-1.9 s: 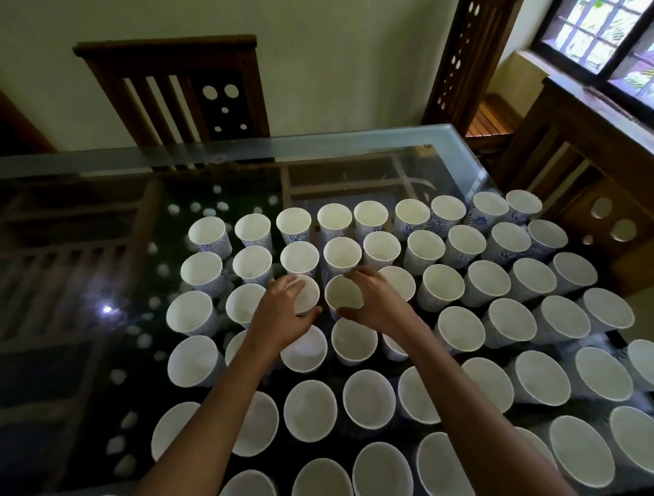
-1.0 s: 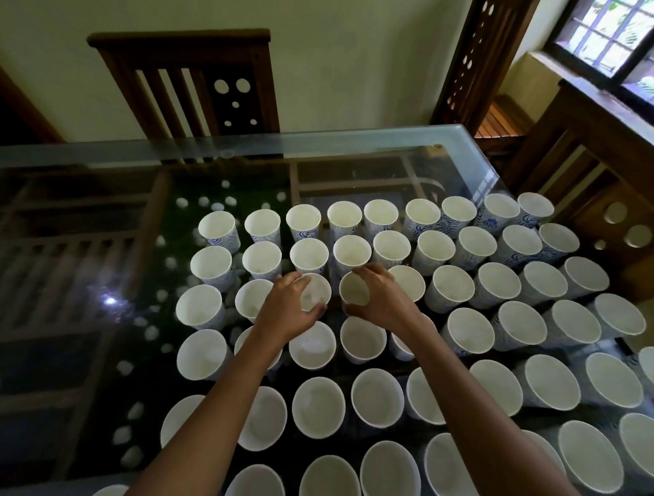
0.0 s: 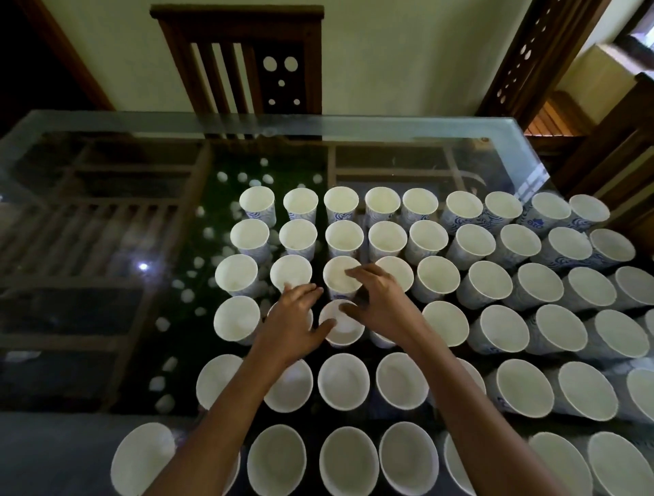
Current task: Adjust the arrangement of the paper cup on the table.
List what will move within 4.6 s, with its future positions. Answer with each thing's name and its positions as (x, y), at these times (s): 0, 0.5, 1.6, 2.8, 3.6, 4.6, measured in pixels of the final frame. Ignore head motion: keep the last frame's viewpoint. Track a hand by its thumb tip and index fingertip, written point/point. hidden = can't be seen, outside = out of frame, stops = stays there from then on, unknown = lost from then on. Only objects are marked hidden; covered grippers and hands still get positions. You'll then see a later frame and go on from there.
left hand: (338, 318)/(322, 286) (355, 334)/(337, 295) (358, 343)/(341, 309) (360, 341)/(347, 302) (362, 402)/(344, 361) (363, 415)/(346, 363)
right hand: (342, 309)/(348, 271) (409, 333)/(422, 295) (428, 342)/(442, 302) (382, 344)/(398, 297) (419, 395)/(431, 346) (429, 404)/(454, 353)

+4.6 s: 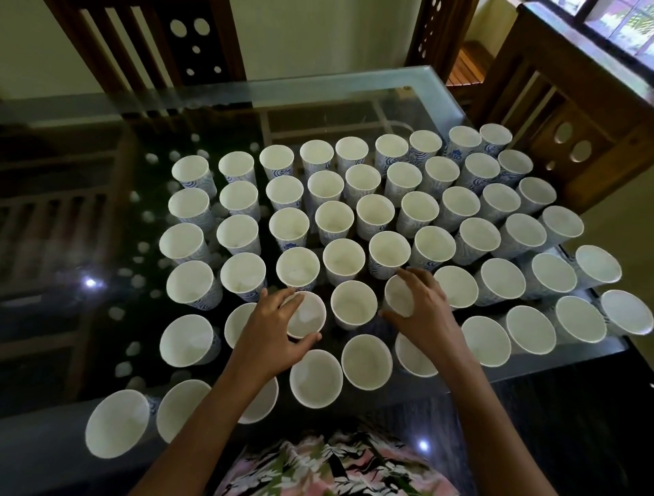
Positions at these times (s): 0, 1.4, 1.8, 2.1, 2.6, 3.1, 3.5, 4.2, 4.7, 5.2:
left hand: (321, 334)/(302, 298) (322, 337)/(304, 297) (305, 335)/(285, 299) (258, 316)/(243, 283) (207, 294)/(187, 264) (209, 291)/(192, 263) (213, 293)/(194, 263) (207, 341)/(187, 312) (211, 341)/(185, 308) (228, 355)/(208, 323)
right hand: (377, 314)/(393, 268) (341, 323)/(351, 274) (320, 328)/(324, 281) (279, 310)/(277, 267) (230, 291)/(234, 249) (233, 296)/(235, 257) (232, 298)/(235, 254) (239, 357)/(242, 312) (235, 349)/(235, 304) (252, 359)/(250, 314)

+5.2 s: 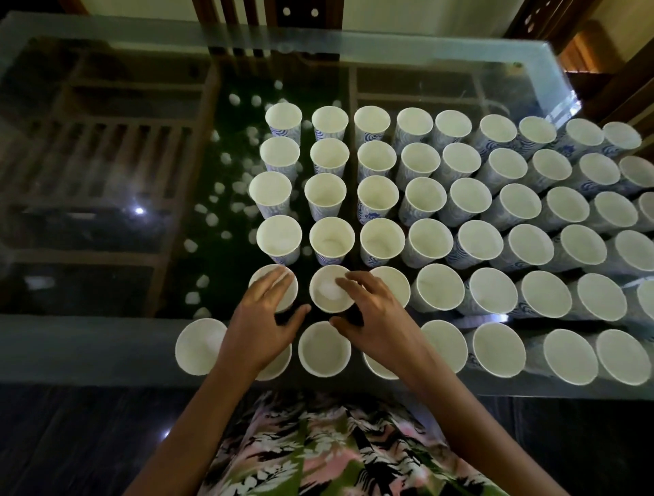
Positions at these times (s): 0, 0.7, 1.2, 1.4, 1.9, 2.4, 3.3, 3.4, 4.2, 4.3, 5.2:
white paper cup with blue print: (442, 347) (442, 347) (443, 343) (447, 344) (460, 354) stops
white paper cup with blue print: (499, 350) (499, 350) (497, 348) (500, 346) (516, 354) stops
white paper cup with blue print: (386, 355) (386, 355) (386, 355) (386, 355) (386, 355) (394, 353) (402, 357) stops
left hand: (314, 310)/(294, 275) (420, 383)/(408, 331) (449, 374)/(429, 324) (452, 366)/(439, 316) (453, 378)/(443, 323) (408, 372)/(394, 319) (407, 357)/(375, 313) (399, 337)/(375, 299) (396, 307)/(386, 261) (396, 308)/(386, 261) (354, 361)/(337, 311)
right hand: (336, 318)/(338, 276) (464, 377)/(476, 336) (482, 372)/(501, 320) (489, 372)/(504, 321) (493, 373)/(512, 317) (442, 380)/(446, 322) (414, 352)/(415, 306) (416, 340)/(416, 298) (425, 305)/(435, 264) (425, 307)/(434, 264) (382, 365)/(388, 307)

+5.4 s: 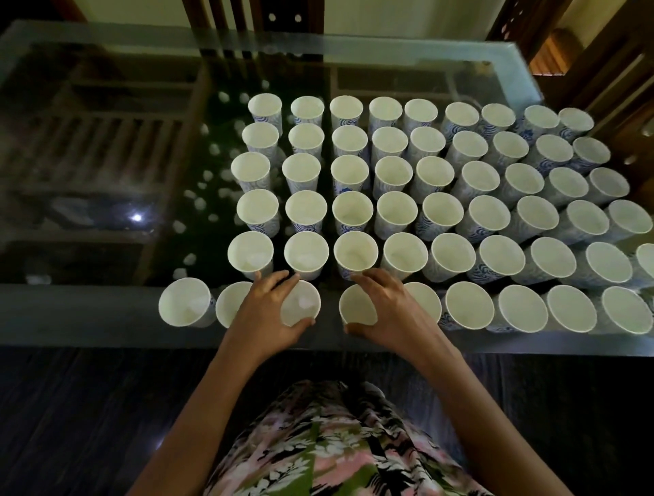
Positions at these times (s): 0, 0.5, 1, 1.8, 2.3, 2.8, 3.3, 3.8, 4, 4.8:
white paper cup with blue print: (298, 304) (310, 306) (310, 306) (308, 306) (310, 305) (314, 309) stops
white paper cup with blue print: (238, 305) (238, 305) (244, 306) (250, 302) (257, 305) stops
left hand: (312, 319)/(297, 272) (328, 326)/(310, 282) (284, 322)/(266, 281) (261, 322)/(248, 278) (269, 325)/(257, 278) (264, 272)/(251, 238) (267, 221)/(254, 192) (281, 175)/(273, 151) (301, 176)/(293, 150) (310, 173)/(301, 144)
right hand: (345, 330)/(349, 272) (347, 331)/(350, 277) (313, 334)/(315, 284) (299, 328)/(300, 279) (300, 328)/(303, 277) (303, 284)/(306, 246) (302, 230)/(305, 199) (309, 180)/(313, 157) (327, 179)/(332, 153) (328, 175)/(337, 147)

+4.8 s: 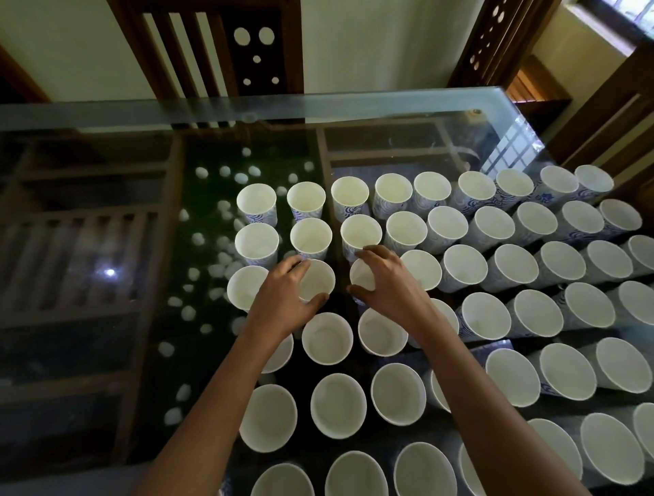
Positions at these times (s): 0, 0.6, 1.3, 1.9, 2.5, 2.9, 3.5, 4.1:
white paper cup with blue print: (248, 288) (254, 288) (267, 288) (272, 291) stops
white paper cup with blue print: (257, 244) (257, 244) (257, 244) (257, 244) (257, 244) (261, 243) (273, 246) (263, 247)
left hand: (325, 290)/(308, 252) (271, 298)/(253, 268) (286, 308)/(261, 275) (291, 303)/(259, 264) (274, 269)/(254, 244) (277, 241)/(249, 213) (288, 253)/(262, 221) (319, 241)/(300, 207)
right hand: (347, 290)/(352, 251) (299, 300)/(300, 258) (306, 300)/(305, 253) (310, 304)/(310, 262) (308, 274)/(313, 237) (299, 247)/(307, 211) (304, 250)/(311, 219) (342, 234)/(341, 208)

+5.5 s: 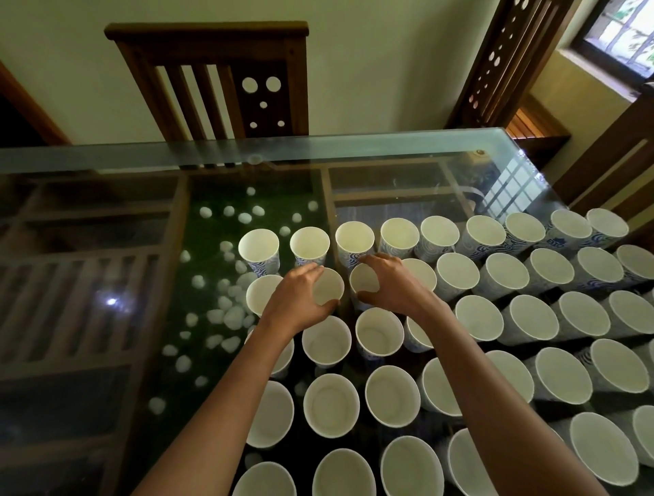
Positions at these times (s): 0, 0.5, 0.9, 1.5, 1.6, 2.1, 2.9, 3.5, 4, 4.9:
left hand: (340, 297)/(323, 256) (289, 302)/(273, 269) (286, 306)/(264, 269) (278, 323)/(256, 292) (283, 340)/(260, 307) (289, 358)/(264, 316) (288, 298)/(261, 263) (288, 297)/(265, 263) (300, 263)/(286, 233) (336, 248)/(325, 219)
right hand: (356, 296)/(358, 254) (315, 305)/(316, 261) (307, 308)/(306, 265) (317, 327)/(319, 282) (321, 339)/(321, 294) (312, 357)/(312, 310) (309, 305)/(316, 265) (307, 305)/(314, 265) (328, 257)/(331, 228) (348, 250)/(352, 215)

